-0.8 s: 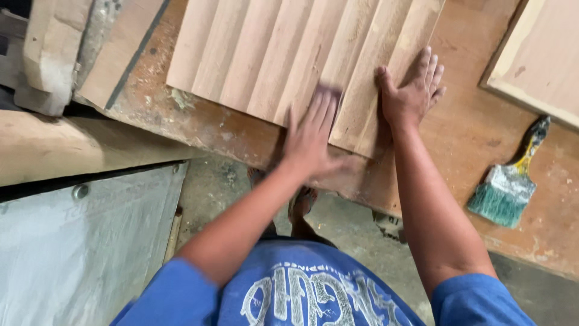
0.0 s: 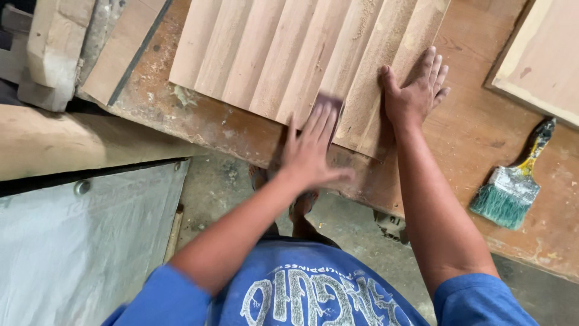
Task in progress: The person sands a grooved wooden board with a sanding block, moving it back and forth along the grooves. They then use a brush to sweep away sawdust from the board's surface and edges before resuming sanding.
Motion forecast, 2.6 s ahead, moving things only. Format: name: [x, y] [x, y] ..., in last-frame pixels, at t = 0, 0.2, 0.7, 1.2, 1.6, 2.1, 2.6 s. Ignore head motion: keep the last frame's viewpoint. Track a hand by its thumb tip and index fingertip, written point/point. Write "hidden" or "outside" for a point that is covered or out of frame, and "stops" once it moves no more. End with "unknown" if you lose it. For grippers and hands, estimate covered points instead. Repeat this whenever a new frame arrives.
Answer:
dark maroon sanding block: [327, 110] [333, 91] [339, 77] [319, 125] [319, 126] [333, 97] [324, 124]
left hand: [360, 172]/[333, 105] [368, 160]/[339, 95] [373, 150]/[344, 84] [356, 185]/[327, 118] [355, 189]/[326, 124] [369, 157]/[339, 90] [358, 185]/[331, 116]

